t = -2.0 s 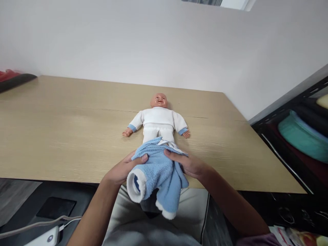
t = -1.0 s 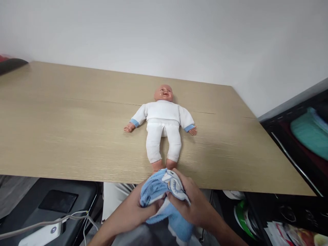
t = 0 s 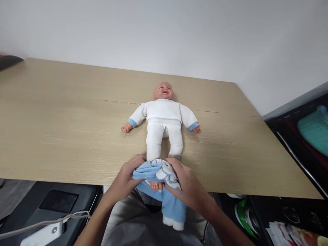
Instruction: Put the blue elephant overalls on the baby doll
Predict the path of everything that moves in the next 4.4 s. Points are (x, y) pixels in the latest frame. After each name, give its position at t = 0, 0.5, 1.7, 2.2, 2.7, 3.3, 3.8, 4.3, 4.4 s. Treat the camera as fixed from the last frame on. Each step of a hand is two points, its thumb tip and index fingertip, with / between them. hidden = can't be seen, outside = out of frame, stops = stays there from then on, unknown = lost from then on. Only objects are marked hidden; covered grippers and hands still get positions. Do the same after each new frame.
blue elephant overalls: (161, 181) (164, 164) (156, 147) (159, 156) (165, 156) (166, 156) (169, 161) (167, 164) (167, 165)
left hand: (151, 173)/(145, 177) (150, 165)/(144, 161) (151, 140)/(148, 130) (157, 140)/(154, 135) (170, 147)/(166, 139) (175, 126)/(172, 136) (166, 164)/(173, 157) (174, 167)/(184, 159) (169, 171)/(178, 164)
right hand: (165, 181)/(160, 166) (169, 156)/(165, 149) (169, 125)/(155, 130) (170, 136)/(161, 140) (173, 145)/(169, 140) (179, 176)/(171, 157) (192, 150)/(179, 148) (181, 161)/(174, 159) (183, 161)/(174, 160)

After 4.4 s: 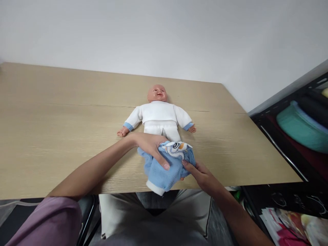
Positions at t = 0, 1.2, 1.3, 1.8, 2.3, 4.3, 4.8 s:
blue elephant overalls: (167, 166) (173, 171) (174, 172) (170, 163) (174, 165) (168, 148) (171, 146)
left hand: (171, 171)/(178, 164) (173, 167)/(170, 163) (173, 168)/(172, 161) (165, 161)/(174, 156) (172, 164)/(175, 154) (178, 145)/(177, 144) (170, 143)/(163, 135)
right hand: (182, 160)/(174, 160) (180, 172)/(176, 167) (180, 173)/(179, 165) (178, 157)/(175, 156) (181, 167)/(179, 161) (185, 139)/(180, 137) (187, 139)/(180, 134)

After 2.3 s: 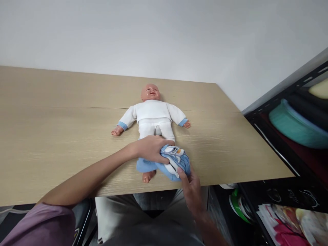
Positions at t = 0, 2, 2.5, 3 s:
blue elephant overalls: (170, 165) (164, 148) (167, 146) (163, 137)
left hand: (168, 163)/(171, 154) (173, 145)/(172, 144) (165, 143)/(158, 135) (150, 128)/(143, 130)
right hand: (177, 167)/(175, 161) (180, 139)/(176, 137) (182, 138)/(176, 134) (173, 117)/(174, 118)

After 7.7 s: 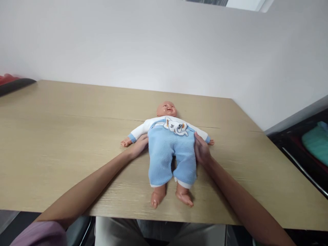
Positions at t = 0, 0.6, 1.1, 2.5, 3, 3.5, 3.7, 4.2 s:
blue elephant overalls: (172, 149) (171, 149) (170, 149) (166, 155) (169, 154) (166, 155) (165, 154) (161, 152)
baby doll: (170, 133) (168, 133) (168, 133) (165, 136) (166, 136) (165, 135) (164, 135) (162, 132)
left hand: (156, 141)/(153, 140) (149, 127)/(148, 129) (149, 128)/(149, 129) (139, 123)/(142, 126) (147, 123)/(141, 130) (144, 136)/(137, 135) (140, 137)/(133, 139) (128, 131)/(122, 130)
right hand: (193, 132)/(187, 130) (195, 129)/(193, 133) (174, 115)/(177, 116) (148, 129)/(145, 128) (149, 121)/(153, 123) (143, 126)/(142, 125) (140, 122)/(142, 121) (158, 117)/(156, 114)

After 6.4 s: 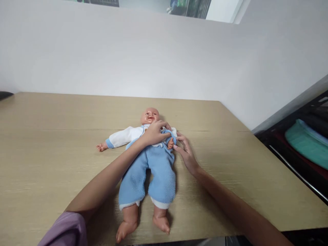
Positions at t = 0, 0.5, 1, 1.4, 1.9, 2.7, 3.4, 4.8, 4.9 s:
left hand: (169, 133)/(170, 132) (172, 134)/(169, 134) (167, 131)/(165, 132) (162, 128)/(159, 129) (163, 127)/(161, 126) (161, 126)/(159, 125) (157, 123)/(157, 124) (136, 143)/(134, 146) (136, 144)/(133, 147)
right hand: (175, 145)/(176, 142) (175, 135)/(176, 137) (170, 134)/(169, 132) (162, 126)/(163, 128) unknown

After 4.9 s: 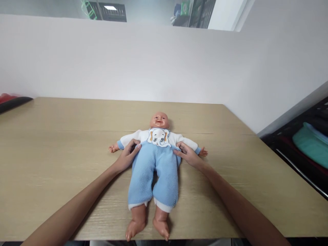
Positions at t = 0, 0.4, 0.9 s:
right hand: (173, 151)/(176, 151) (176, 157)/(174, 154) (174, 157)/(175, 146)

